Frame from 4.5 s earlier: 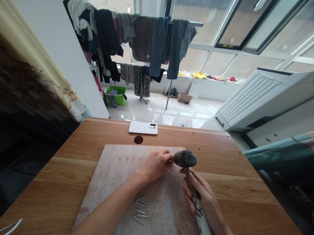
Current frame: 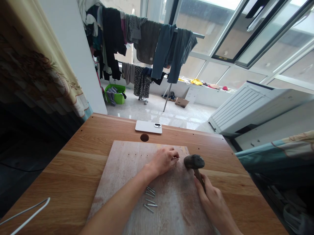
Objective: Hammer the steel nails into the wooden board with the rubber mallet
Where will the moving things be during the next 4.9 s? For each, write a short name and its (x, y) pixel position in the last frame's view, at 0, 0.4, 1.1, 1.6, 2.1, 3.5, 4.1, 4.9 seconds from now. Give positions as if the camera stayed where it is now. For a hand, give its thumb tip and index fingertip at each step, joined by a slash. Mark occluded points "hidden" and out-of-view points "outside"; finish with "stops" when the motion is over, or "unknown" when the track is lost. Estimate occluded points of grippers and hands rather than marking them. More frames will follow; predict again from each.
black rubber mallet: (198, 174) (198, 174) (198, 170) (193, 168) (206, 165) (194, 167) stops
left hand: (177, 159)/(178, 161) (176, 159)/(178, 160) (176, 159)/(178, 160) (177, 159)/(178, 161) (177, 160)/(178, 161) (162, 182)/(160, 179) (150, 185)/(153, 189) (162, 157)/(169, 160)
right hand: (197, 181)/(193, 177) (197, 178)/(194, 176) (197, 175)/(192, 175) (191, 174)/(189, 170) (201, 169)/(197, 165) (191, 170)/(188, 170) stops

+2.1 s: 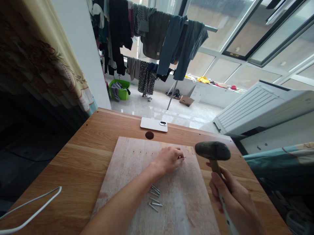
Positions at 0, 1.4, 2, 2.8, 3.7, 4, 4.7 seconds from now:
black rubber mallet: (215, 167) (200, 168) stops
left hand: (183, 159)/(183, 161) (167, 181)/(166, 179) (154, 183)/(157, 187) (167, 156)/(175, 159) (174, 155)/(176, 155) (174, 155)/(176, 154) (174, 157)/(175, 157)
right hand: (212, 171)/(205, 167) (197, 171)/(194, 171) stops

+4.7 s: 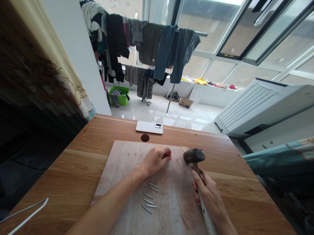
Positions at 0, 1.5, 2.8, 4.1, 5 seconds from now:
black rubber mallet: (196, 168) (188, 170) (197, 177) (189, 179) (189, 188)
steel nail: (153, 185) (153, 185) (162, 155) stops
steel nail: (154, 189) (154, 189) (154, 189) (154, 189) (154, 155)
left hand: (169, 158)/(169, 158) (169, 159)/(170, 153) (162, 156)/(165, 156) (160, 166)/(162, 158) (154, 156)/(156, 157)
right hand: (192, 171)/(190, 170) (185, 175)/(182, 170) (195, 181)/(193, 190) (186, 186)/(182, 180) (187, 195)/(183, 190)

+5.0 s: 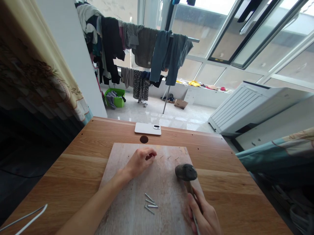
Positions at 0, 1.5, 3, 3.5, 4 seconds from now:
black rubber mallet: (189, 187) (179, 186) (173, 179) (161, 162) (161, 162)
steel nail: (150, 198) hidden (148, 155) stops
left hand: (153, 157)/(156, 159) (149, 201)/(151, 201) (147, 156)/(151, 156) (146, 157)/(151, 149) (146, 157)/(151, 149)
right hand: (188, 193)/(183, 189) (179, 194)/(175, 187) (173, 184)/(169, 180) (159, 167)/(156, 166) (158, 169)/(156, 167)

